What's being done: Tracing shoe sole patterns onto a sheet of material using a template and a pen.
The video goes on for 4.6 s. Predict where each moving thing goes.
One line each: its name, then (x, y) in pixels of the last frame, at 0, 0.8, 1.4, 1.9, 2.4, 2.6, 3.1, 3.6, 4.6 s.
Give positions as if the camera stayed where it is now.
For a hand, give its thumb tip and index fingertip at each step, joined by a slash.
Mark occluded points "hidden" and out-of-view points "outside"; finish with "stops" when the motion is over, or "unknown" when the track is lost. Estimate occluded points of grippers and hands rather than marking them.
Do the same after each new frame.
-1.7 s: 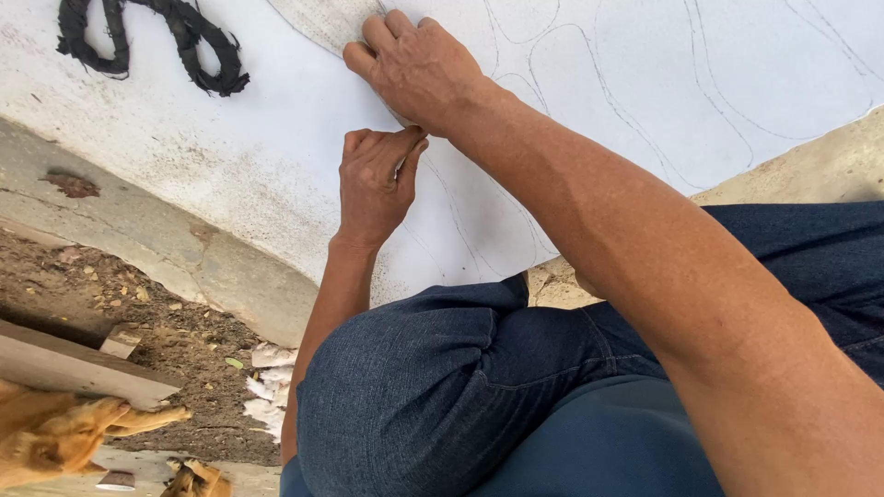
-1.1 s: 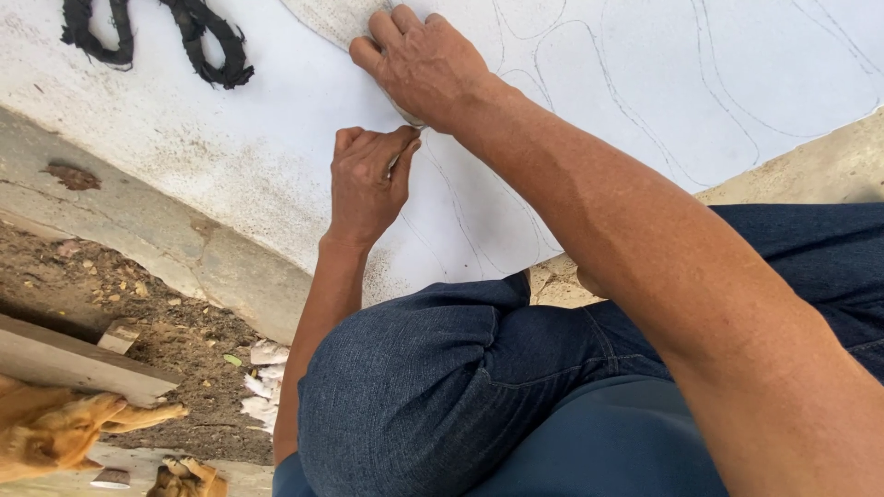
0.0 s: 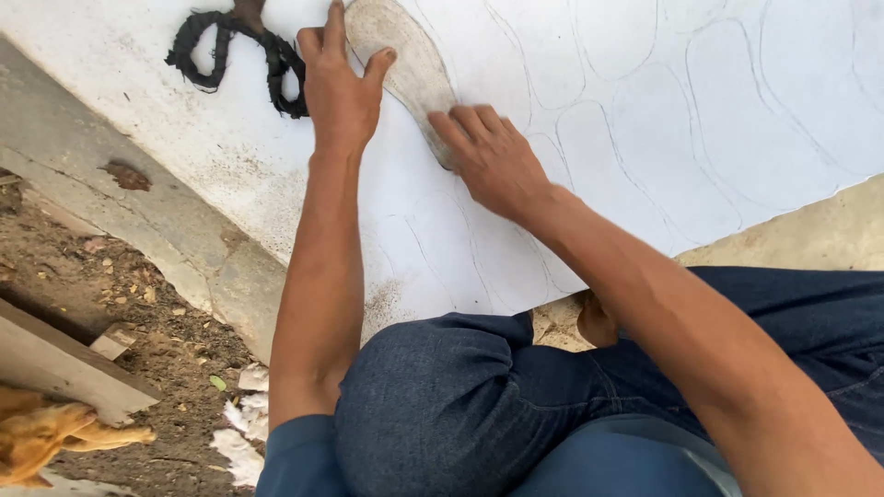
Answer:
off-white shoe sole template: (405, 72) (341, 86) (384, 120) (384, 120) (384, 120) (384, 120) (384, 120) (380, 111) (385, 109)
scissors with black cloth-wrapped handles: (243, 48) (243, 48) (243, 48) (226, 25) (228, 49) stops
left hand: (390, 49)/(336, 1) (365, 189)/(367, 189) (348, 170)/(327, 152) (318, 123)/(297, 120) (418, 289)/(404, 285) (330, 275)/(313, 270) (393, 244)/(375, 206) (419, 202)/(399, 170) (411, 200)/(394, 169)
right hand: (464, 158)/(435, 116) (505, 223)/(494, 175) (503, 225)/(495, 176) (525, 199)/(508, 155) (658, 23)/outside (612, 1)/(675, 5) (601, 37)/outside (515, 166)/(509, 135) (463, 207)/(433, 173)

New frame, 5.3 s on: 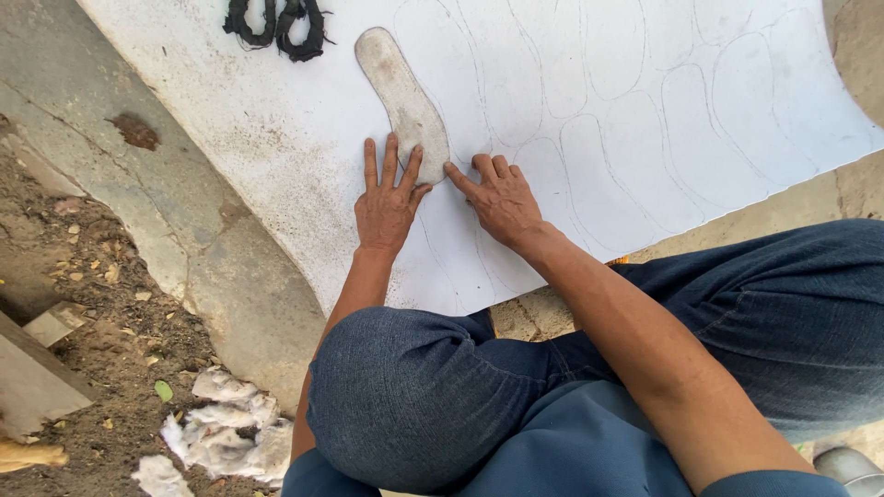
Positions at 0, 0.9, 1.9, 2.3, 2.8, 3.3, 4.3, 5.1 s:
off-white shoe sole template: (405, 105) (403, 107) (399, 107) (398, 103) (398, 99) (395, 98) (395, 95) (394, 87)
thin blue-tipped pen: hidden hidden (377, 160) (423, 166) (437, 166) (433, 140) (415, 107) (402, 86)
left hand: (431, 183)/(423, 146) (426, 183)/(420, 150) (363, 126)/(383, 139) (448, 161)/(439, 164) (457, 163)/(448, 165) (454, 134)/(445, 137) (436, 101)/(433, 105) (422, 83)/(418, 84)
right hand: (474, 196)/(449, 166) (474, 195)/(449, 170) (461, 219)/(433, 186) (475, 226)/(438, 185) (471, 229)/(443, 195) (461, 215)/(442, 190) (434, 195)/(430, 178) (431, 164)/(410, 142)

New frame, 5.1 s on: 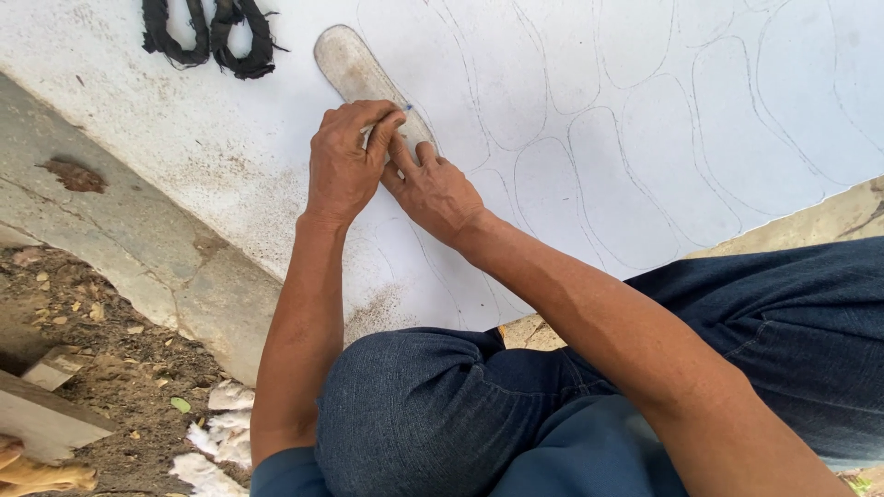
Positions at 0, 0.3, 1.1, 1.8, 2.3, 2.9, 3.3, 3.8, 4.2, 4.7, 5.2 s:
off-white shoe sole template: (369, 87) (369, 83) (381, 94) (379, 95) (373, 91) (369, 105) (369, 111) (372, 113) stops
thin blue-tipped pen: (380, 121) (361, 112) (349, 74) (327, 43) (310, 36) (301, 70) (331, 96) (355, 122) (373, 155) (391, 195) (410, 209)
left hand: (404, 116)/(398, 115) (388, 104)/(383, 103) (367, 69)/(361, 71) (339, 36)/(336, 40) (325, 32)/(321, 32) (320, 67)/(308, 66) (343, 96)/(329, 98) (369, 131)/(358, 133) (384, 174)/(380, 164) (405, 213)/(400, 206) (420, 213)/(414, 213)
right hand: (422, 186)/(396, 164) (414, 176)/(385, 148) (415, 147)/(361, 105) (413, 132)/(343, 89) (412, 128)/(342, 89) (416, 124)/(343, 88) (423, 129)/(344, 87) (420, 121)/(343, 86) (419, 126)/(343, 84) (423, 130)/(343, 85) (417, 134)/(343, 86)

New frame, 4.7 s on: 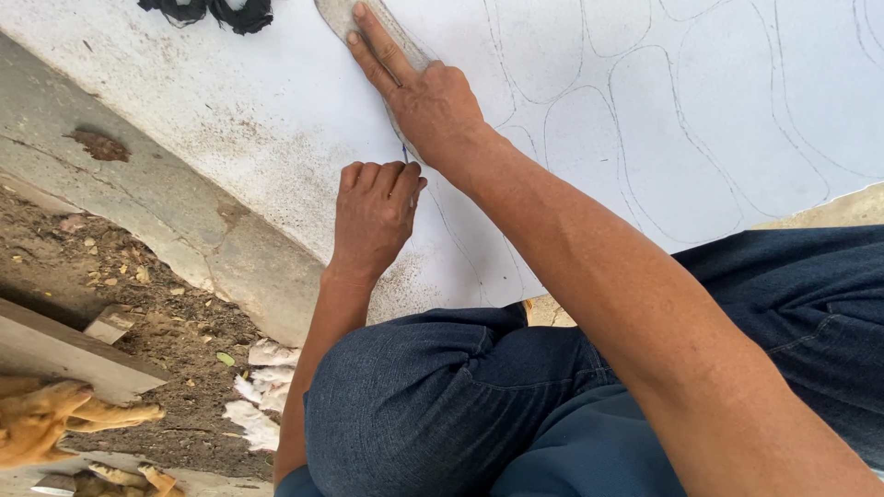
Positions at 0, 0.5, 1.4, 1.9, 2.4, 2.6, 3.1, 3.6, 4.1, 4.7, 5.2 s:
off-white shoe sole template: (385, 65) (393, 64) (405, 72) (401, 79) (402, 82) (401, 79) (400, 79) (388, 68) (386, 61) (379, 56) (388, 70)
thin blue-tipped pen: (406, 159) (428, 174) (442, 187) (434, 177) (404, 178) (395, 174) (362, 122) (313, 50) outside outside hidden
left hand: (421, 178)/(416, 171) (438, 178)/(432, 179) (452, 172)/(451, 172) (437, 188)/(439, 179) (412, 175)/(414, 169) (406, 166)/(405, 164) (381, 109)/(378, 111) (327, 39)/(327, 44) outside outside (357, 23)/outside
right hand: (443, 83)/(353, 35) (437, 88)/(353, 36) (445, 81)/(350, 37) (443, 87)/(352, 41) (452, 95)/(357, 43) (449, 97)/(358, 41) (440, 83)/(355, 37) (447, 86)/(355, 36) (436, 89)/(355, 38) (425, 94)/(347, 38) (473, 169)/(411, 134)

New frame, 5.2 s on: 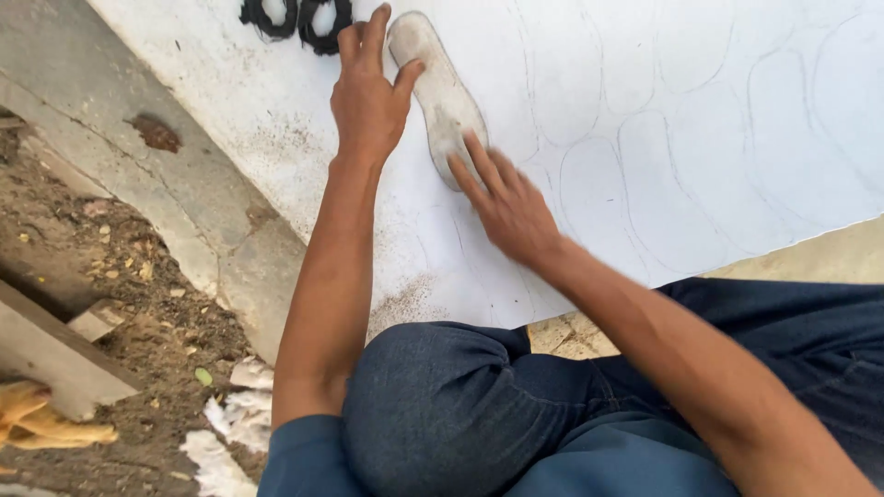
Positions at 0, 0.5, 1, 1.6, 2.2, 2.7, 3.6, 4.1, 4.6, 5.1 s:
off-white shoe sole template: (439, 99) (369, 74) (386, 141) (384, 131) (387, 131) (388, 132) (389, 134) (389, 136) (388, 138) (384, 129)
thin blue-tipped pen: hidden hidden hidden hidden (415, 241) (417, 243) hidden hidden (401, 240) (383, 214)
left hand: (420, 60)/(387, 9) (317, 33)/outside (407, 222)/(408, 213) (418, 203)/(413, 198) (419, 215)/(418, 207) (422, 217)/(423, 210) (417, 225)/(425, 205) (410, 223)/(422, 207) (406, 223)/(409, 211) (411, 182)/(416, 207)
right hand: (497, 195)/(451, 155) (490, 272)/(482, 231) (487, 271)/(483, 239) (476, 243)/(468, 220) (467, 230)/(444, 204) (468, 228)/(444, 202) (464, 232)/(445, 215) (462, 220)/(432, 203) (457, 239)/(427, 208) (460, 249)/(427, 210)

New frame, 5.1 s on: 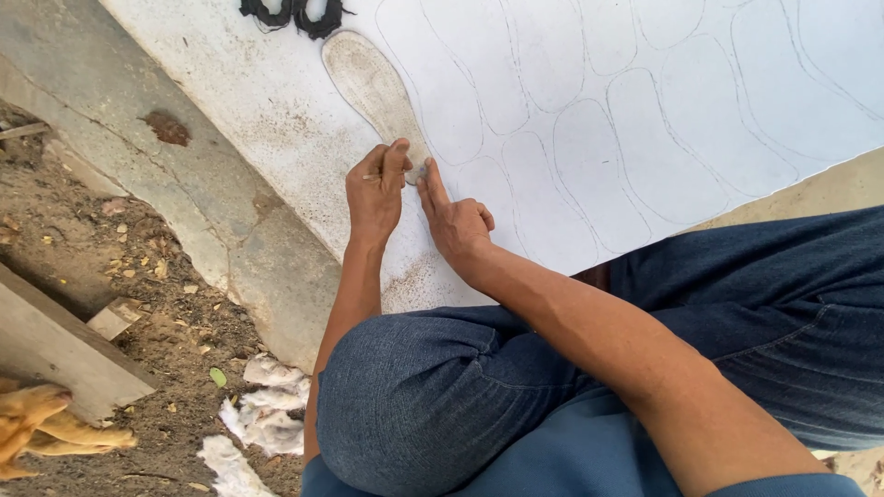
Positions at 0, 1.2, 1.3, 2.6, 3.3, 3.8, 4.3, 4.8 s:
off-white shoe sole template: (377, 104) (376, 95) (374, 94) (374, 85) (384, 97) (381, 90) (375, 80) (371, 85)
thin blue-tipped pen: (378, 177) (411, 144) (406, 140) (380, 87) (357, 58) (326, 35) (316, 37) (304, 52)
left hand: (403, 141)/(410, 170) (422, 143)/(423, 143) (419, 139)/(418, 136) (390, 85)/(395, 84) (370, 53)/(373, 51) (336, 30)/(338, 22) (325, 27)/(330, 22) (309, 46)/(312, 41)
right hand: (459, 219)/(425, 183) (449, 219)/(436, 194) (447, 213)/(430, 187) (417, 168)/(398, 142) (419, 161)/(376, 101) (422, 147)/(371, 90) (407, 113)/(368, 78) (416, 106)/(376, 86)

